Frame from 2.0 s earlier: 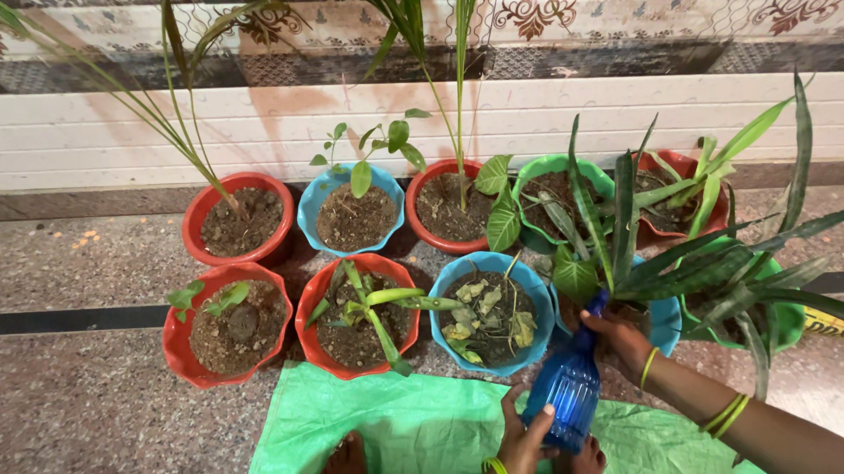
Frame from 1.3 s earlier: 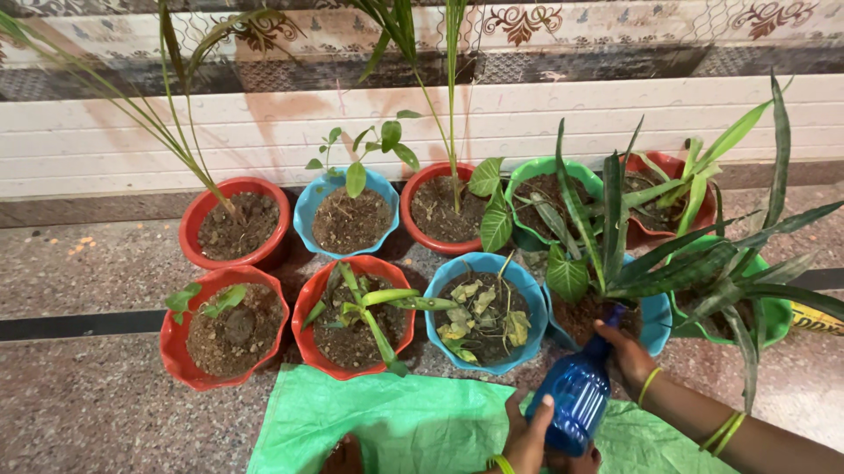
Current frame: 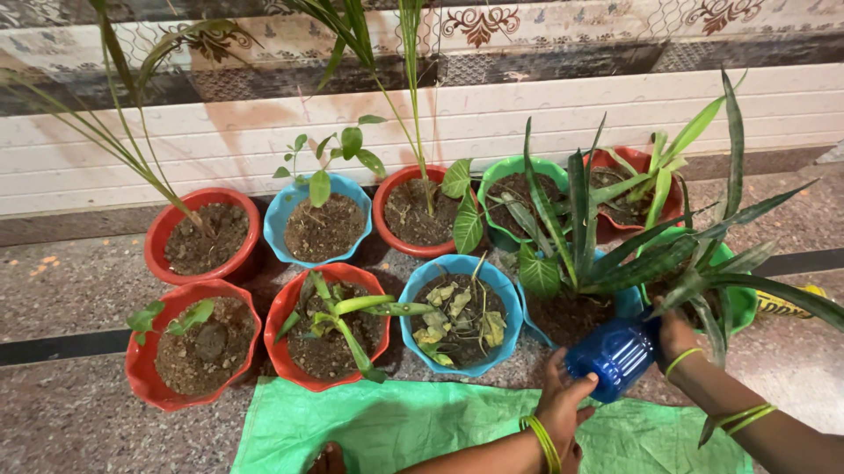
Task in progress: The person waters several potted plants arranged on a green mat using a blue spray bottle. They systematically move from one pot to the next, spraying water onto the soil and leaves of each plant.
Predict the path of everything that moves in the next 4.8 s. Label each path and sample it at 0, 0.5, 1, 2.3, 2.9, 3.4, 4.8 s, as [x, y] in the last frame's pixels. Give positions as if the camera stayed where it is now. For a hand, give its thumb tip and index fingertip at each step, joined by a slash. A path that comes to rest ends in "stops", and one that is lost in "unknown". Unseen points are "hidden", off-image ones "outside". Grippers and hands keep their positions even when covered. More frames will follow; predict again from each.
blue spray bottle: [618, 353] [560, 371] [529, 383] [539, 351] [530, 338] [539, 331] [543, 331]
left hand: [591, 375]/[564, 350] [539, 393]/[510, 367] [521, 412]/[480, 392] [543, 403]/[490, 369] [541, 395]/[494, 366] [540, 381]/[490, 354] [549, 384]/[505, 355]
right hand: [658, 296]/[641, 305] [598, 318]/[592, 331] [557, 321]/[548, 333] [559, 286]/[558, 293] [539, 270]/[537, 271] [557, 264]/[552, 270] [559, 265]/[556, 267]

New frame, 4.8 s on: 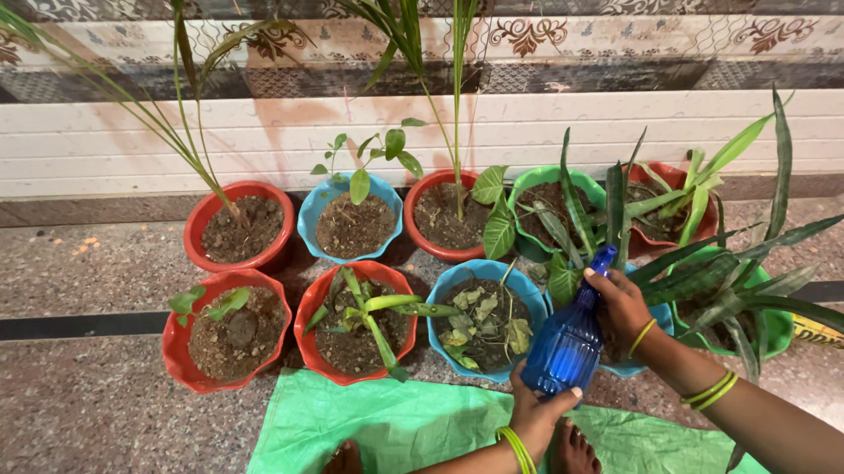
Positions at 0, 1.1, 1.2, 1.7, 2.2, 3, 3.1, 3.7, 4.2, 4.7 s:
blue spray bottle: [570, 338] [567, 362] [562, 354] [560, 299] [541, 317] [540, 311] [542, 303] [531, 329] [533, 301] [533, 308]
left hand: [574, 392]/[529, 360] [590, 419]/[579, 391] [588, 412]/[572, 382] [557, 352]/[536, 333] [562, 363]/[539, 344] [561, 362]/[540, 340] [559, 358]/[538, 335] [558, 365]/[537, 343] [550, 352]/[531, 330] [556, 361]/[528, 332]
right hand: [591, 273]/[587, 276] [539, 294]/[536, 290] [533, 288]/[530, 281] [557, 231]/[552, 243] [508, 254]/[507, 257] [506, 249]/[506, 255] [511, 241]/[510, 250] [479, 271]/[479, 264] [504, 238]/[507, 243] [491, 250]/[496, 248]

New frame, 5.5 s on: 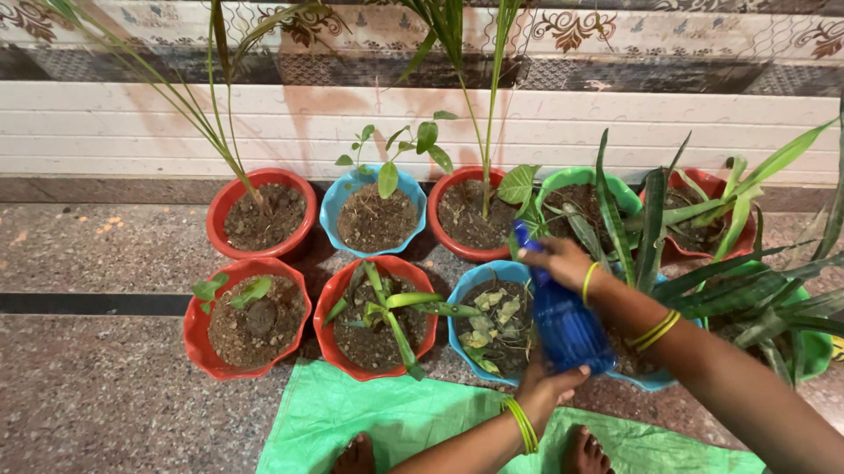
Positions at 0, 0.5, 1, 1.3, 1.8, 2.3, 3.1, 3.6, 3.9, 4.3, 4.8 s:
blue spray bottle: [564, 317] [571, 318] [563, 304] [576, 302] [587, 311] [598, 296] [643, 295] [691, 284] [677, 232] [617, 186] [691, 210]
left hand: [586, 373]/[562, 338] [589, 374]/[562, 339] [580, 360]/[554, 330] [583, 362]/[567, 336] [592, 366]/[572, 338] [598, 360]/[580, 334] [617, 351]/[599, 326] [663, 337]/[629, 301] [665, 270]/[614, 246] [609, 207]/[578, 195] [673, 241]/[627, 216]
right hand: [524, 254]/[529, 248] [531, 255]/[533, 255] [527, 241]/[531, 242] [552, 237]/[552, 246] [561, 245]/[561, 251] [603, 223]/[598, 234] [685, 224]/[664, 238] [743, 221]/[720, 228] [738, 177]/[719, 182] [672, 139]/[656, 148] [749, 175]/[729, 173]

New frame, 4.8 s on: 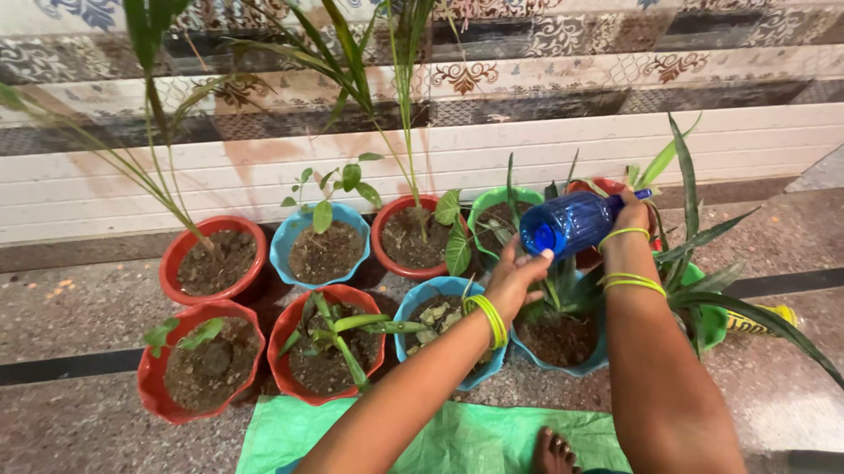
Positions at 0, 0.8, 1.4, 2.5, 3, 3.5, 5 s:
blue spray bottle: [575, 221] [543, 179] [563, 190] [611, 206] [624, 225] [584, 217] [491, 225]
left hand: [546, 252]/[519, 233] [536, 190]/[493, 175] [548, 203]/[513, 185] [574, 215]/[547, 188] [593, 240]/[567, 213] [564, 230]/[531, 217] [476, 238]/[468, 245]
right hand: [623, 186]/[608, 186] [606, 135]/[592, 146] [629, 160]/[615, 166] [694, 183]/[678, 186] [697, 200]/[685, 207] [653, 172]/[636, 179] [516, 159]/[512, 171]

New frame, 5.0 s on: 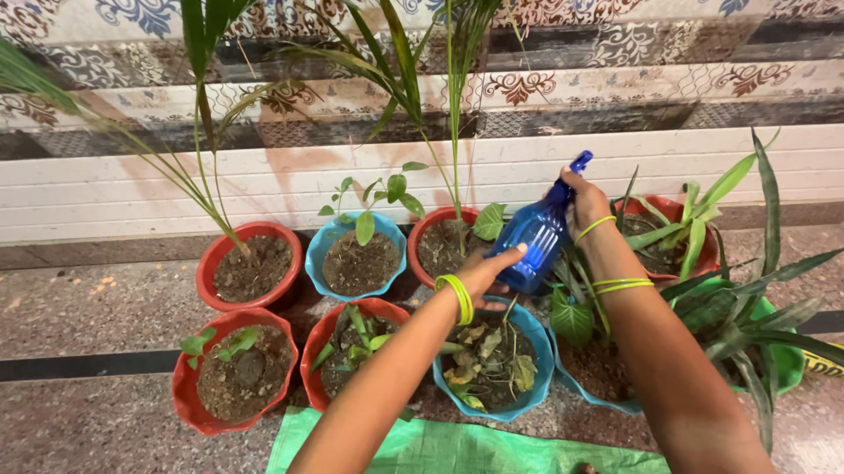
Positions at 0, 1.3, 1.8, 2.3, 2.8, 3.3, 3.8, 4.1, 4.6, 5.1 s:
blue spray bottle: [535, 237] [578, 260] [548, 277] [544, 288] [536, 295] [538, 286] [528, 293] stops
left hand: [523, 250]/[511, 256] [576, 299]/[567, 283] [560, 318]/[554, 323] [551, 301]/[543, 314] [542, 309]/[538, 320] [542, 298]/[536, 305] [538, 299]/[530, 296] stops
right hand: [565, 169]/[559, 181] [587, 187]/[582, 202] [519, 213]/[519, 222] [505, 226]/[503, 225] [489, 236]/[488, 236] [499, 226]/[502, 230] [476, 249]/[473, 245] [484, 239]/[485, 236] stops

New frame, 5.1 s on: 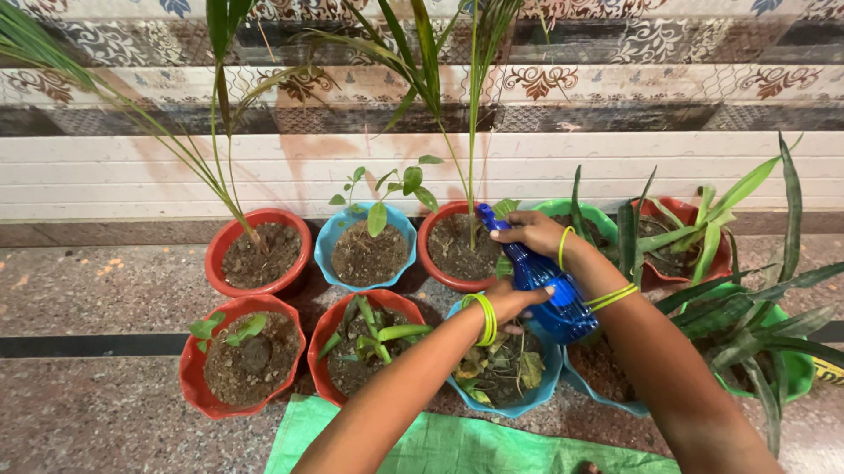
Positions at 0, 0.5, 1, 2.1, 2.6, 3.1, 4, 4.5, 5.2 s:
blue spray bottle: [545, 286] [540, 283] [526, 287] [527, 286] [526, 279] [526, 292] [502, 308] [449, 317] [425, 334]
left hand: [551, 293]/[542, 291] [546, 290]/[535, 291] [530, 283]/[524, 287] [531, 285]/[525, 288] [532, 283]/[523, 280] [529, 284]/[514, 282] [494, 256]/[474, 239] [468, 257]/[447, 249] [461, 281]/[443, 278]
right hand: [495, 235]/[497, 231] [498, 226]/[500, 227] [482, 226]/[484, 227] [480, 235]/[489, 228] [494, 216]/[499, 222] [471, 242]/[480, 234] [459, 243]/[461, 237] [472, 249]/[471, 249] [540, 353]/[530, 297]

